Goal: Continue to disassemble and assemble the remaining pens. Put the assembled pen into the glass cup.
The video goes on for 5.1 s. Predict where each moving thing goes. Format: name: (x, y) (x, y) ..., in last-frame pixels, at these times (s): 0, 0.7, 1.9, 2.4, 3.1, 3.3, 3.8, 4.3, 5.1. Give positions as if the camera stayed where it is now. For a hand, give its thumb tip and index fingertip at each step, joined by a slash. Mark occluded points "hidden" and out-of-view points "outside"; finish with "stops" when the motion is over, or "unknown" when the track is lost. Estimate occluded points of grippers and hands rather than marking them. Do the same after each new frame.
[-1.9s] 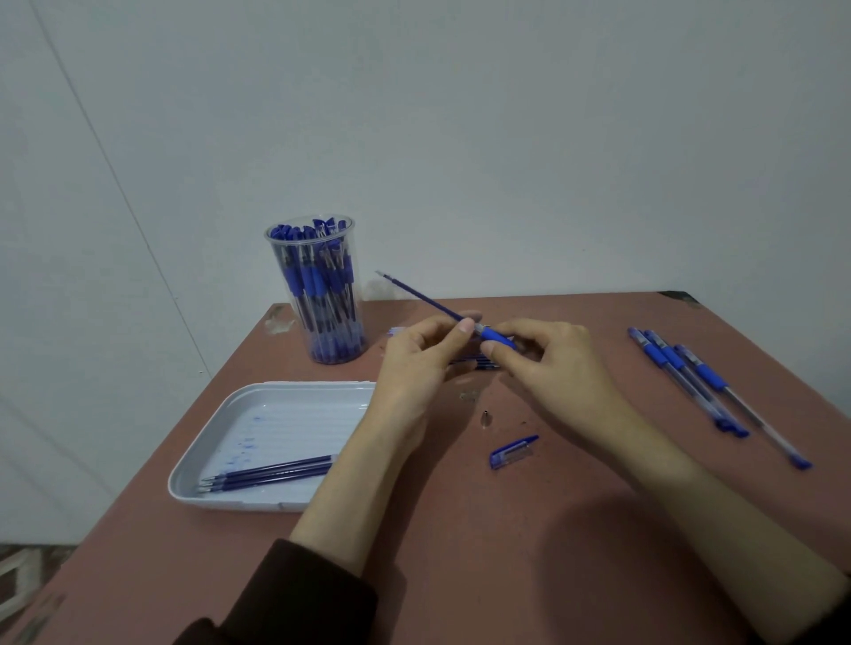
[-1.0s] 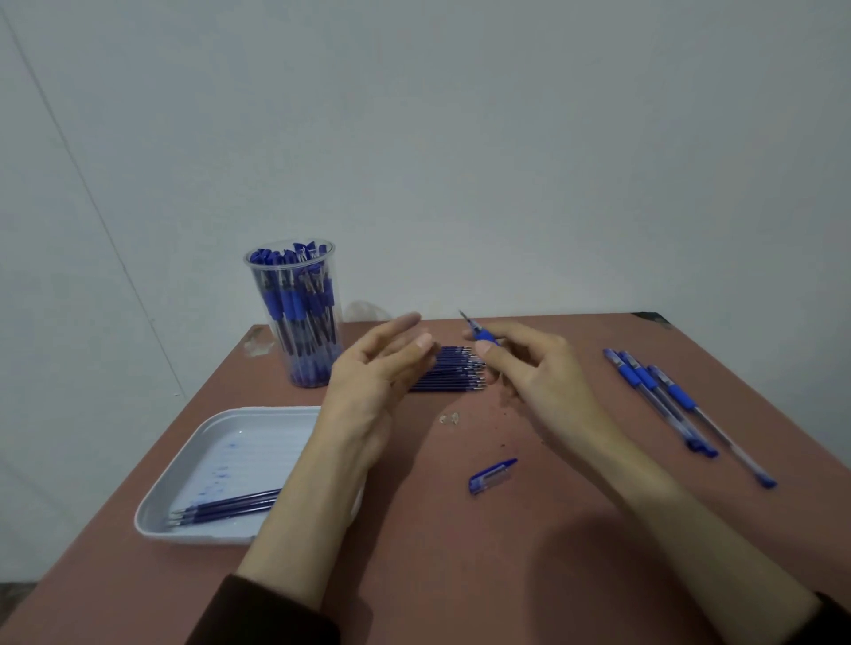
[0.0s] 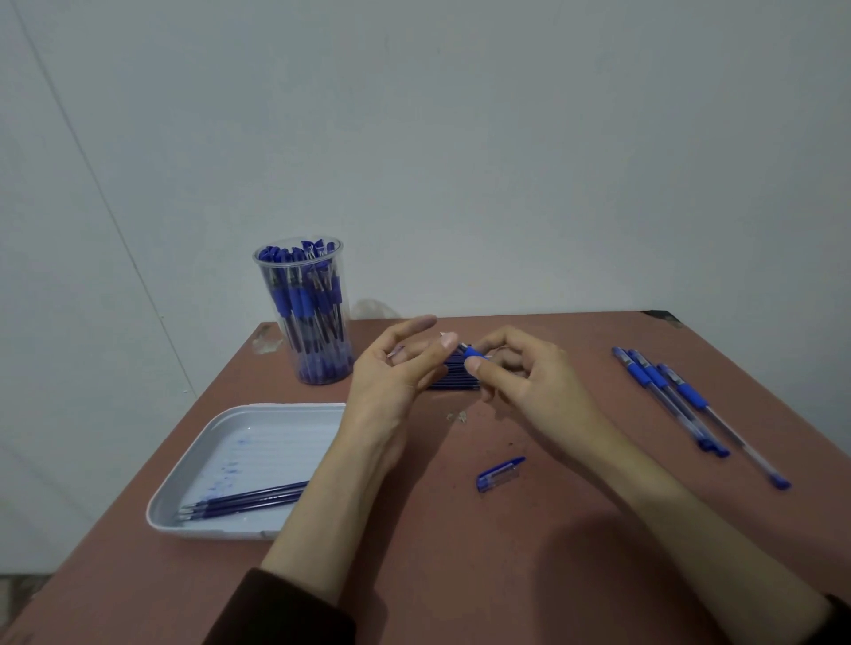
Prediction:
blue gel pen with clear barrel: (503, 371) (496, 377) (500, 394) (539, 369) (534, 366) (528, 368) (511, 367) (506, 373) (412, 234)
clear pen cap with blue clip: (500, 475) (500, 475) (500, 475) (500, 475) (425, 365) (435, 365) (441, 356) (443, 361) (404, 176)
small silver pen tip cone: (451, 340) (461, 330) (454, 328) (508, 306) (468, 361) hidden hidden hidden hidden
left hand: (455, 340)/(441, 316) (466, 328)/(478, 332) (463, 328)/(476, 336) (528, 414)/(518, 413) (463, 362)/(450, 350) (468, 365)/(453, 357) (459, 354)/(460, 348) (464, 359)/(461, 355) (309, 315)/(288, 285)
right hand: (467, 359)/(468, 362) (465, 353)/(465, 361) (475, 353)/(457, 369) (514, 327)/(501, 337) (488, 365)/(483, 361) (483, 370)/(477, 363) (480, 367)/(472, 362) (477, 374)/(469, 370) (397, 234)/(410, 211)

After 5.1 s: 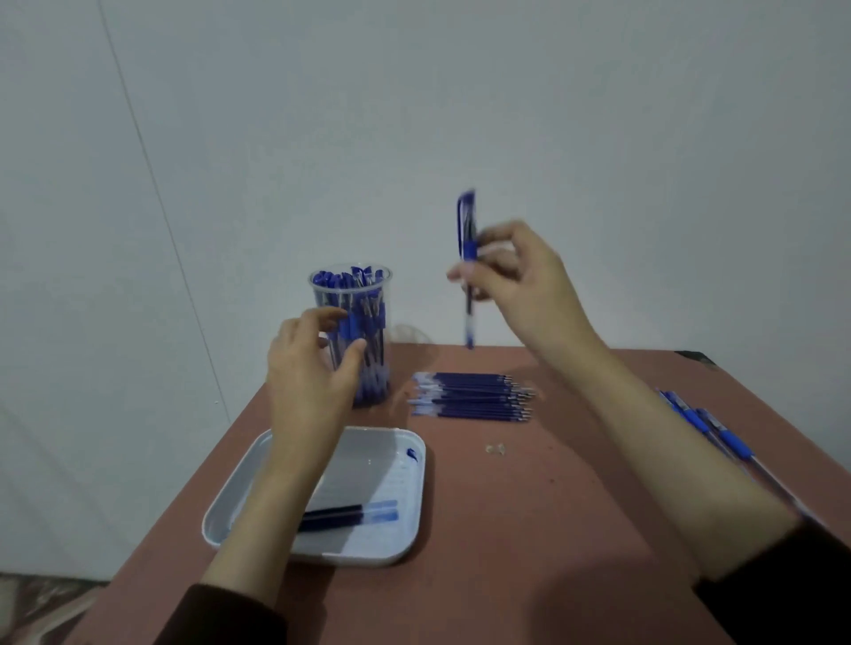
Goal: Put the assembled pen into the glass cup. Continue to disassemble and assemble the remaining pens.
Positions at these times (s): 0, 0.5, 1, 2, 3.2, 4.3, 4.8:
blue gel pen with clear barrel: (469, 270) (371, 246) (357, 322) hidden hidden hidden hidden
blue gel pen with clear barrel: (758, 464) (758, 464) (758, 464) (779, 478) (593, 419) (545, 437) (546, 407)
clear pen cap with blue clip: (467, 215) (373, 204) (352, 274) hidden hidden hidden hidden
clear pen cap with blue clip: (710, 422) hidden hidden hidden (477, 396) (546, 500) (546, 500)
small silver pen tip cone: hidden hidden hidden hidden (525, 392) (486, 364) (502, 357)
left hand: (360, 339)/(341, 309) (366, 336)/(304, 277) (363, 336)/(304, 278) (563, 408)/(571, 354) (476, 387)/(481, 382) (499, 368)/(508, 371) (480, 368)/(475, 342)
right hand: (454, 269)/(471, 249) (373, 242)/(370, 180) (344, 258)/(369, 287) (730, 419)/(726, 424) (521, 403)/(516, 381) (498, 385)/(488, 402) (506, 375)/(504, 381)

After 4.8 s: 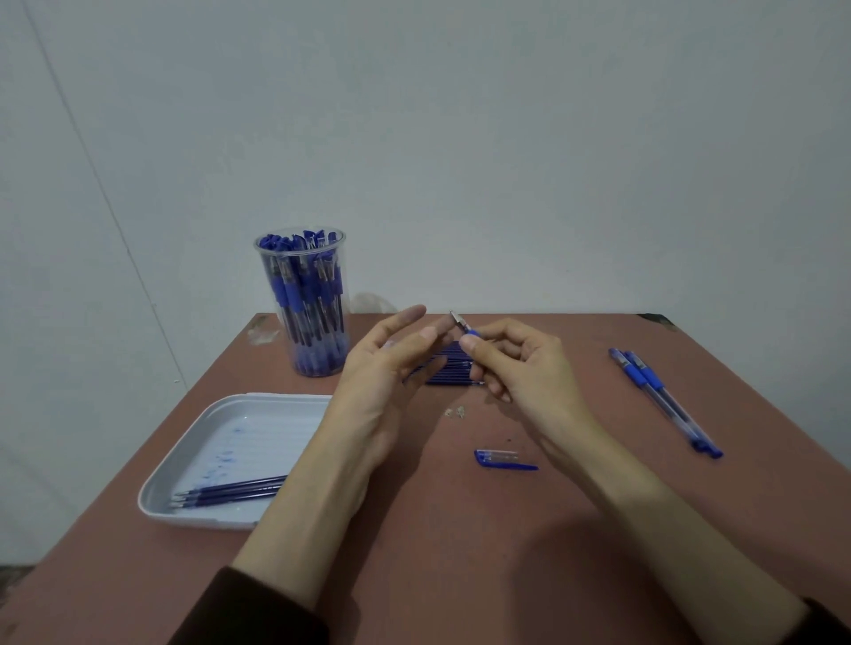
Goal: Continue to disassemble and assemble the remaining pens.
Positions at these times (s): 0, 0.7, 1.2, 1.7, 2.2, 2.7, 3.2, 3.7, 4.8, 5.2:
blue gel pen with clear barrel: (495, 363) (482, 374) (517, 362) (511, 366) (497, 372) (505, 378) (536, 365) (535, 374) (502, 404) (511, 389)
blue ink refill: hidden hidden (509, 352) (503, 357) (482, 365) (441, 346) (428, 328) (440, 348) hidden hidden
blue ink refill: hidden hidden hidden hidden hidden hidden hidden hidden (258, 480) (348, 368)
small silver pen tip cone: (457, 319) (442, 327) (443, 362) (463, 430) stops
left hand: (435, 330)/(431, 304) (448, 335)/(434, 303) (448, 364)/(455, 350) (469, 421)/(481, 401) (437, 332)/(444, 328) (433, 345)/(436, 328) (416, 328)/(446, 312) (423, 347)/(445, 345) (292, 483)/(308, 472) (354, 377)/(370, 370)
right hand: (462, 337)/(461, 343) (451, 347)/(448, 352) (481, 339)/(483, 344) (475, 345)/(480, 351) (458, 362)/(453, 354) (461, 371)/(458, 363) (487, 356)/(482, 352) (481, 363)/(479, 363) (460, 388)/(453, 386) (469, 377)/(457, 375)

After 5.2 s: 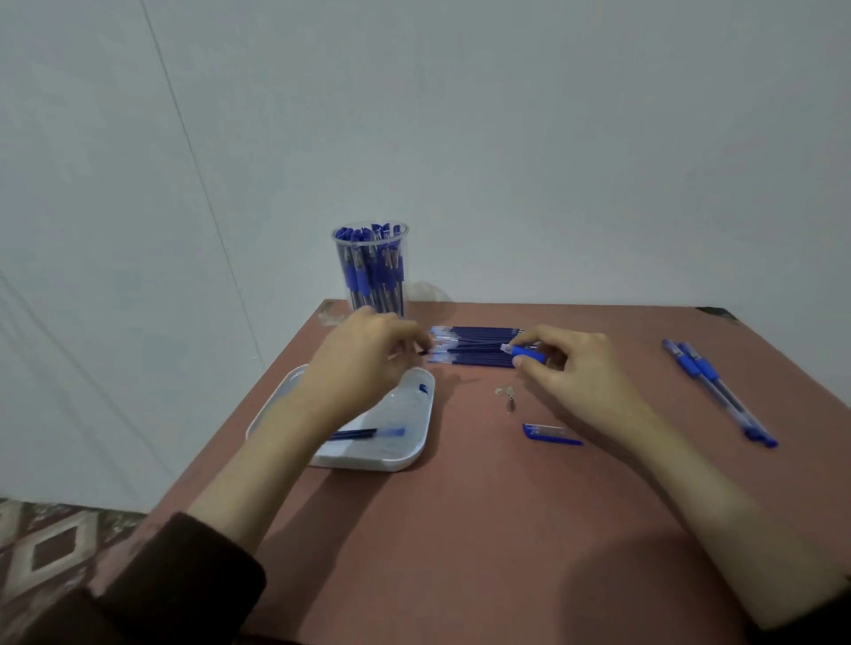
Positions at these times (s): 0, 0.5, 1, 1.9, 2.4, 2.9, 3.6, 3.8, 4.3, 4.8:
blue gel pen with clear barrel: (561, 363) (595, 342) (594, 345) (590, 337) (586, 337) (571, 353) (543, 359) (546, 351) (548, 352) (533, 360)
blue ink refill: (412, 344) (468, 339) (469, 342) (573, 285) (581, 324) (555, 346) hidden hidden hidden hidden
small silver pen tip cone: (511, 404) (511, 404) (511, 404) (511, 404) (500, 365) (488, 323) (499, 311) (505, 300) (506, 300) (493, 302)
left hand: (417, 352)/(431, 347) (479, 341)/(514, 319) (479, 339)/(514, 321) (514, 358)/(526, 356) (509, 362)/(517, 354) (490, 326)/(489, 305) (510, 314)/(504, 286) (503, 313)/(510, 306) (508, 312)/(514, 309) (501, 306)/(516, 308)
right hand: (521, 357)/(510, 355) (551, 339)/(536, 334) (553, 343)/(538, 336) (571, 305)/(558, 296) (565, 307)/(553, 298) (529, 343)/(517, 335) (512, 331)/(498, 338) (520, 321)/(504, 323) (519, 322)/(504, 322) (502, 336)/(504, 329)

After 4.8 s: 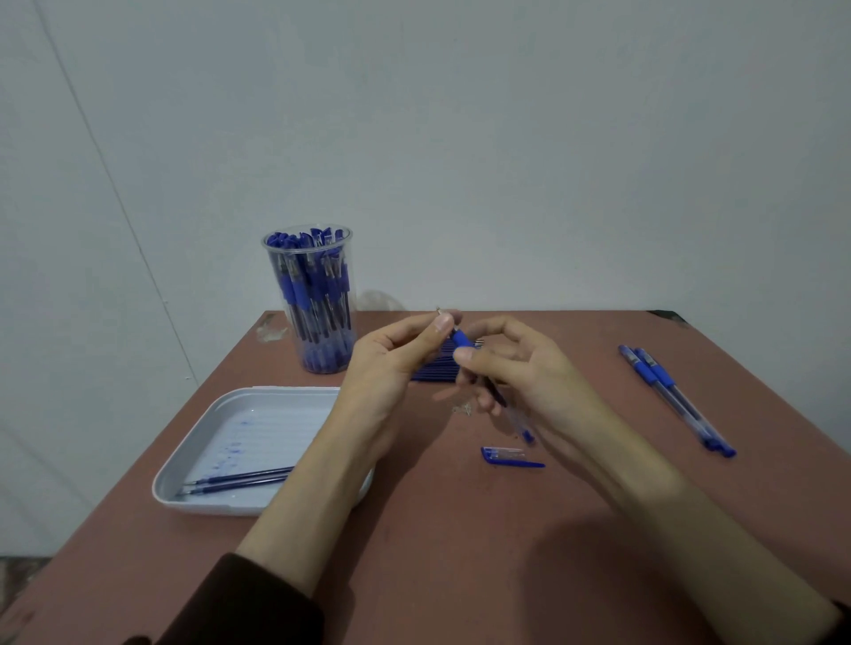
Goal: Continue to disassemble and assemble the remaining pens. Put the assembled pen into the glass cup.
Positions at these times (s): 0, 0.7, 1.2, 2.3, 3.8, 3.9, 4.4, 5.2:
blue gel pen with clear barrel: (488, 379) (482, 372) (533, 330) (504, 357) (321, 209) (318, 237) (316, 287) hidden
clear pen cap with blue clip: (511, 457) (511, 457) (514, 460) (426, 360) (313, 163) (304, 189) (304, 239) hidden
small silver pen tip cone: (443, 317) (419, 313) (509, 267) hidden hidden hidden hidden hidden
left hand: (452, 320)/(468, 322) (421, 311)/(437, 309) (526, 443)/(516, 406) (446, 369)/(443, 353) (326, 305)/(266, 230) (324, 304)/(267, 230) (323, 303)/(262, 228) (501, 382)/(515, 318)
right hand: (454, 354)/(456, 346) (455, 358)/(450, 368) (519, 313)/(508, 314) (488, 359)/(475, 348) (322, 201)/(315, 141) (316, 220)/(306, 171) (298, 224)/(311, 247) (631, 356)/(627, 358)

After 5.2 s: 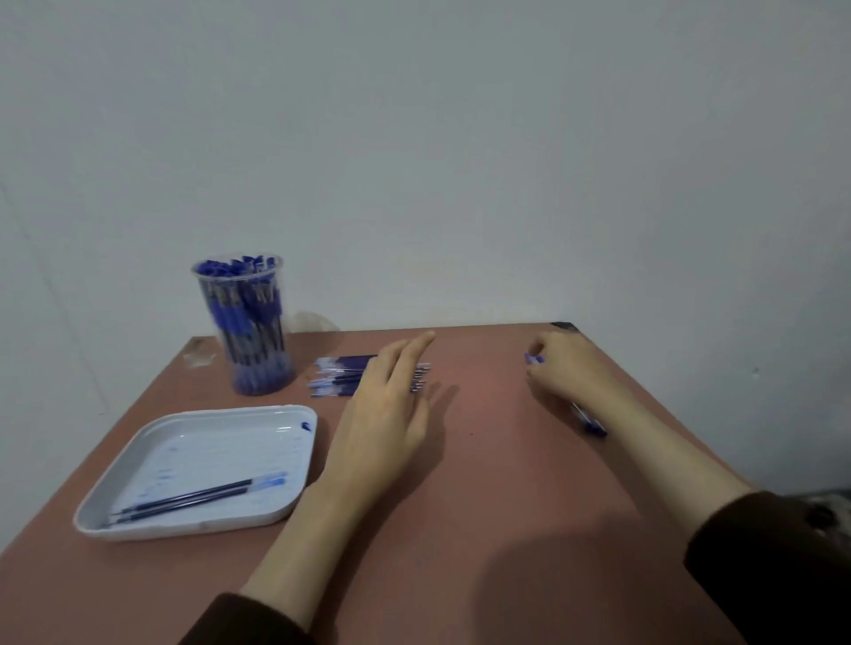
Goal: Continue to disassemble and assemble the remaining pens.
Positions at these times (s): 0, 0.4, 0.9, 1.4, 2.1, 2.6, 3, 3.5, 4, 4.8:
blue gel pen with clear barrel: (577, 404) (568, 395) (545, 345) (440, 382) (476, 370) (454, 368) (433, 390) (420, 380) (414, 375) (414, 397)
clear pen cap with blue clip: hidden (546, 363) (507, 320) (375, 371) (410, 404) (425, 450) stops
left hand: (422, 389)/(431, 333) (423, 394)/(433, 339) (413, 381)/(423, 332) (384, 353)/(395, 356) (408, 403)/(416, 398) (413, 370)/(420, 375) (395, 338)/(415, 335) (383, 338)/(399, 333) (381, 333)/(395, 329) (378, 330)/(397, 331)
right hand: (533, 362)/(531, 363) (546, 385)/(557, 386) (525, 338)/(515, 337) (389, 371)/(380, 368) (447, 362)/(441, 348) (419, 353)/(412, 353) (410, 350)/(389, 374) (395, 344)/(387, 371) (393, 346)/(373, 352) (394, 342)/(378, 372)

